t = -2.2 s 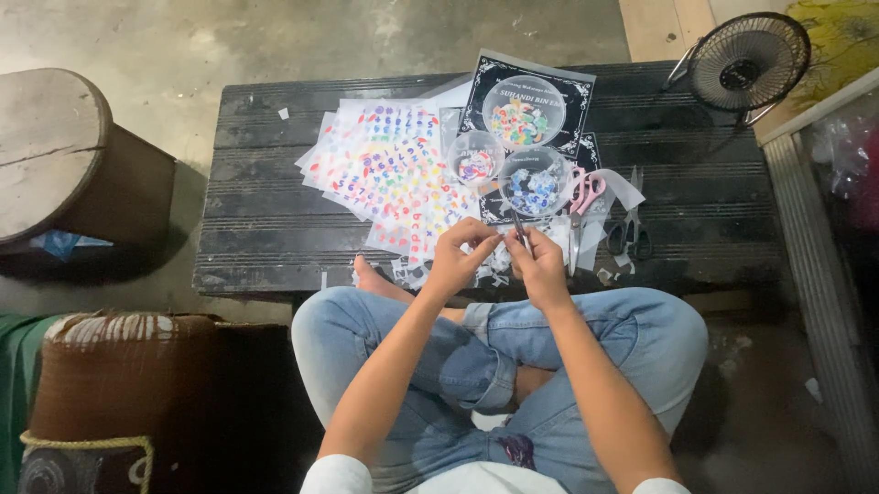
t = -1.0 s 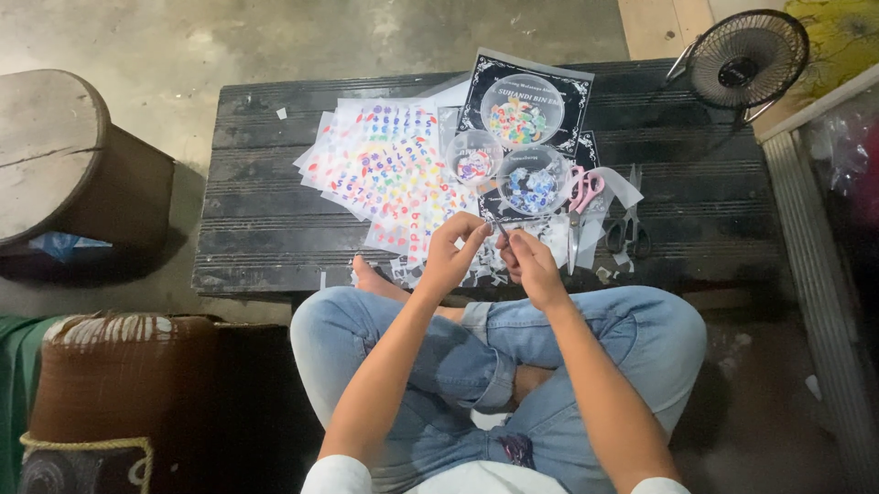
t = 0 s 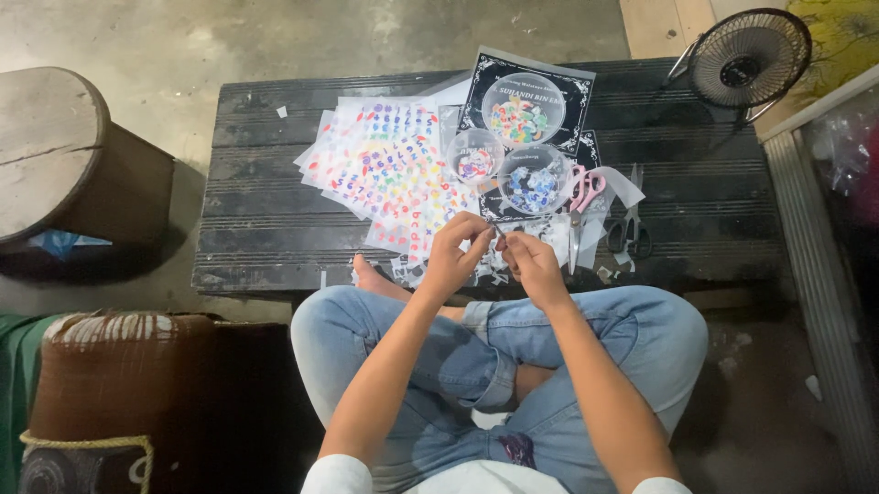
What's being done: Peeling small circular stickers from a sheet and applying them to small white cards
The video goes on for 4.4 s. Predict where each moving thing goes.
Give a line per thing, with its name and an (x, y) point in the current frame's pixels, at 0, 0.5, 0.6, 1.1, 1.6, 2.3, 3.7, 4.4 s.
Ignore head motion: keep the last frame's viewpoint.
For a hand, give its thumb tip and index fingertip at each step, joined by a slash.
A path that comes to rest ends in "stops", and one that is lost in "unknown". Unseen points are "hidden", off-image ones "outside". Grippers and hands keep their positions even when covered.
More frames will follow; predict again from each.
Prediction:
small dark thread snips: (501, 236) (500, 235) (501, 235) (501, 235) (526, 235) (525, 240) (502, 141) (611, 192)
left hand: (491, 230)/(494, 237) (492, 230)/(493, 237) (492, 230)/(492, 238) (492, 230)/(494, 238) (491, 227)/(495, 233) (502, 240)/(503, 239) (483, 271)/(481, 264) (473, 236)/(481, 212)
right hand: (512, 235)/(498, 252) (512, 234)/(498, 251) (511, 234)/(499, 255) (511, 236)/(500, 256) (512, 237)/(508, 235) (507, 240)/(508, 236) (485, 150)/(495, 156) (595, 193)/(593, 205)

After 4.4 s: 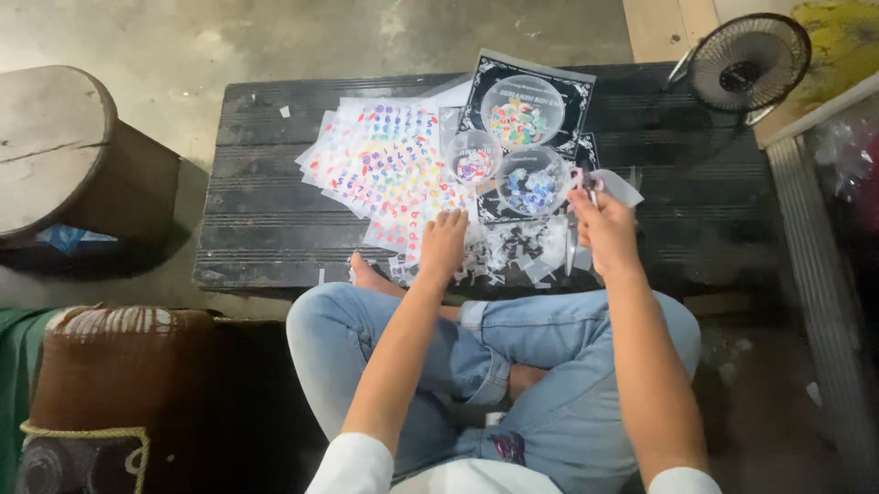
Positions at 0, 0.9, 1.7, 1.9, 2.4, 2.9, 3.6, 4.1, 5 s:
small dark thread snips: (591, 192) (569, 204) (566, 204) (558, 208) (497, 227) (506, 227) (515, 218) (515, 217) (509, 222)
white sticker strip with purple symbols: hidden hidden (446, 216) (426, 203) (456, 216) (471, 220) (483, 201) (485, 198) (461, 197)
left hand: (458, 237)/(465, 213) (451, 236)/(454, 227) (446, 218)/(442, 213) (424, 194)/(420, 209) (444, 201)/(468, 201) (478, 216)/(486, 203) (481, 222)/(478, 214) (476, 218)/(476, 216) (456, 206)/(456, 207)
right hand: (574, 194)/(574, 205) (553, 195)/(557, 193) (550, 198)/(554, 195) (544, 200)/(547, 198) (488, 228)/(487, 226) (486, 223)/(490, 222) (503, 215)/(502, 219) (503, 216)/(502, 221) (506, 210)/(497, 229)

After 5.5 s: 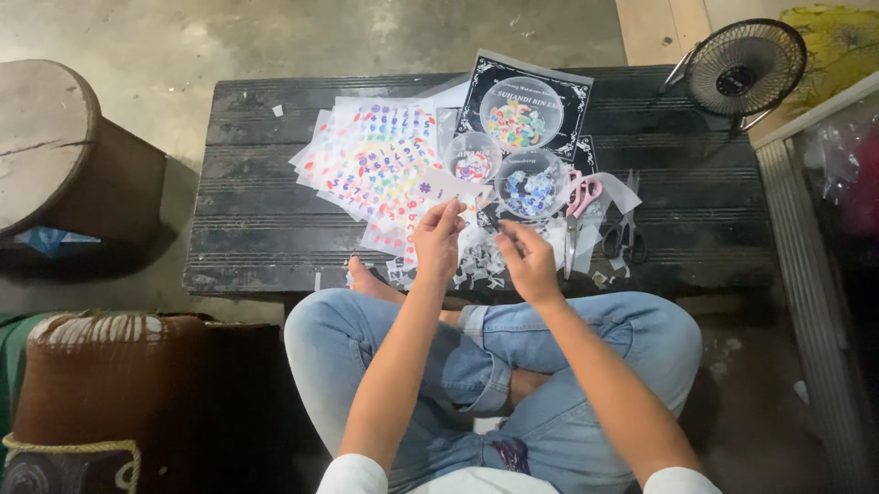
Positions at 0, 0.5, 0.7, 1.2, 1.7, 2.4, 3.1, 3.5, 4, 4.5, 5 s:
white sticker strip with purple symbols: (450, 189) (487, 208) (488, 210) (495, 207) (495, 206) (489, 217) (481, 202) (467, 195) (487, 212) (483, 226) (487, 224)
left hand: (454, 204)/(453, 203) (494, 222)/(489, 223) (496, 223)/(491, 224) (490, 219)/(489, 222) (479, 213)/(482, 215) (470, 224)/(474, 229) (482, 225)/(483, 229) (475, 216)/(481, 228) (487, 234)/(485, 247) (478, 244)/(465, 253) (485, 237)/(479, 250)
right hand: (495, 237)/(496, 224) (507, 229)/(496, 224) (508, 230)/(498, 220) (505, 227)/(493, 234) (502, 231)/(500, 251) (497, 231)/(495, 253) (506, 232)/(504, 255) (498, 233)/(494, 256) (508, 235)/(494, 236) (501, 246)/(485, 238) (506, 241)/(492, 231)

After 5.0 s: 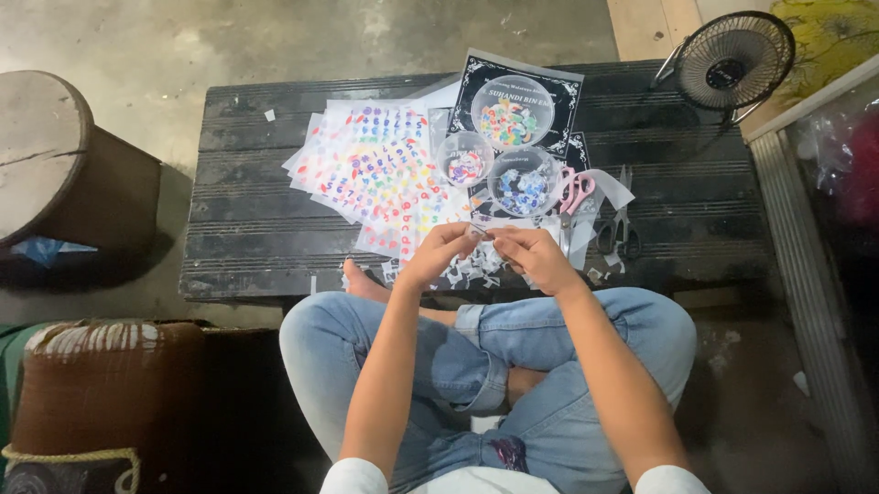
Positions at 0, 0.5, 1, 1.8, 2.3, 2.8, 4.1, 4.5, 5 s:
small dark thread snips: (485, 233) (486, 221) (489, 219) (486, 222) (484, 224) (483, 223) (511, 229) stops
white sticker strip with purple symbols: (479, 224) (484, 210) (489, 200) (488, 206) (490, 212) (490, 213) hidden hidden hidden
tiny purple sticker cutout: hidden hidden hidden hidden hidden hidden (465, 229) (483, 234) (482, 232)
left hand: (477, 237)/(472, 250) (473, 223)/(474, 225) (480, 225)/(478, 221) (469, 220)/(473, 228) (474, 226)/(478, 233) (473, 227)/(477, 233) (463, 233)/(460, 230) (481, 239)/(480, 235) (482, 235)/(479, 230)

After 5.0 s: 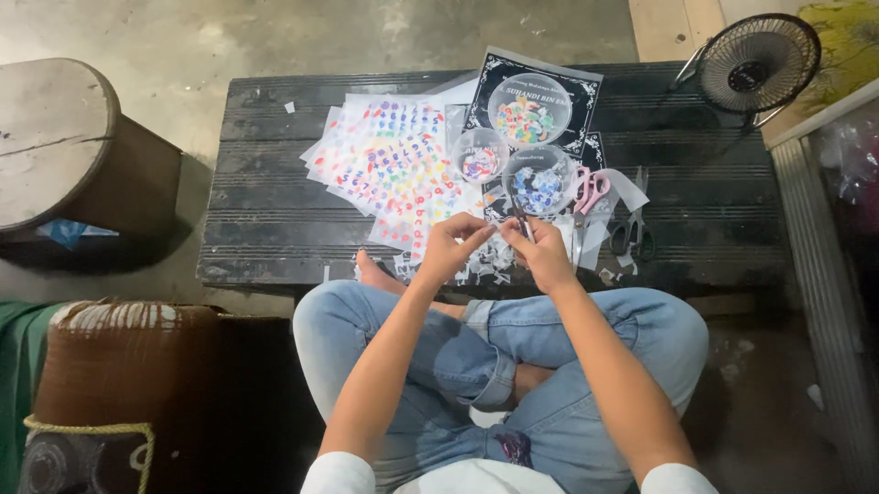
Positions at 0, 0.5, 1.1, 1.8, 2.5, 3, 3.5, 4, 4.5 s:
small dark thread snips: (526, 228) (499, 223) stops
tiny purple sticker cutout: (496, 226) (480, 209) (483, 216) stops
left hand: (497, 229)/(493, 225) (477, 215)/(478, 219) stops
right hand: (501, 227)/(503, 231) (511, 221)/(490, 227) (506, 220)/(505, 250) (508, 222)/(503, 250) (509, 222)/(502, 251) (508, 220)/(509, 256) (510, 222)/(500, 246) (512, 227)/(496, 239) (510, 227)/(494, 239)

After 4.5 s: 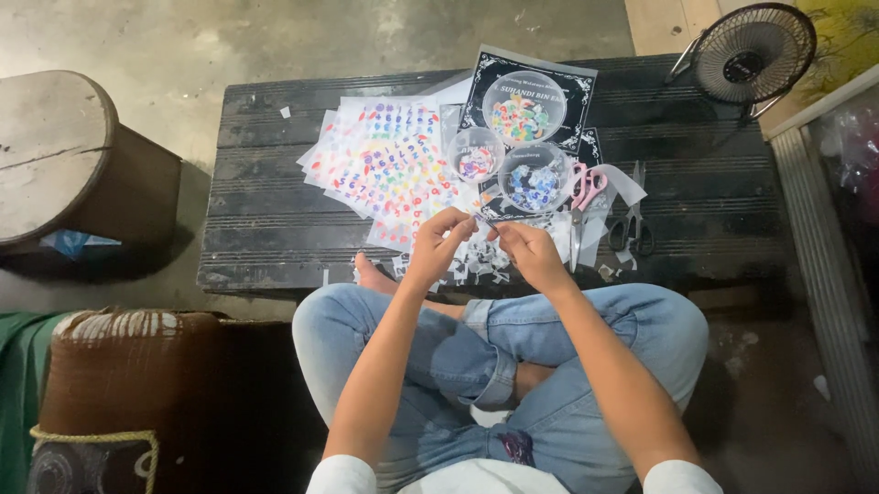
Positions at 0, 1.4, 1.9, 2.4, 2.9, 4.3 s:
left hand: (474, 220)/(477, 228) (471, 234)/(468, 243) (473, 235)/(472, 245) (480, 231)/(481, 238) (489, 227)/(480, 228) (464, 214)/(467, 216)
right hand: (505, 226)/(490, 239) (500, 234)/(488, 249) (502, 233)/(486, 249) (503, 229)/(491, 246) (493, 235)/(493, 230) (484, 240)/(494, 221)

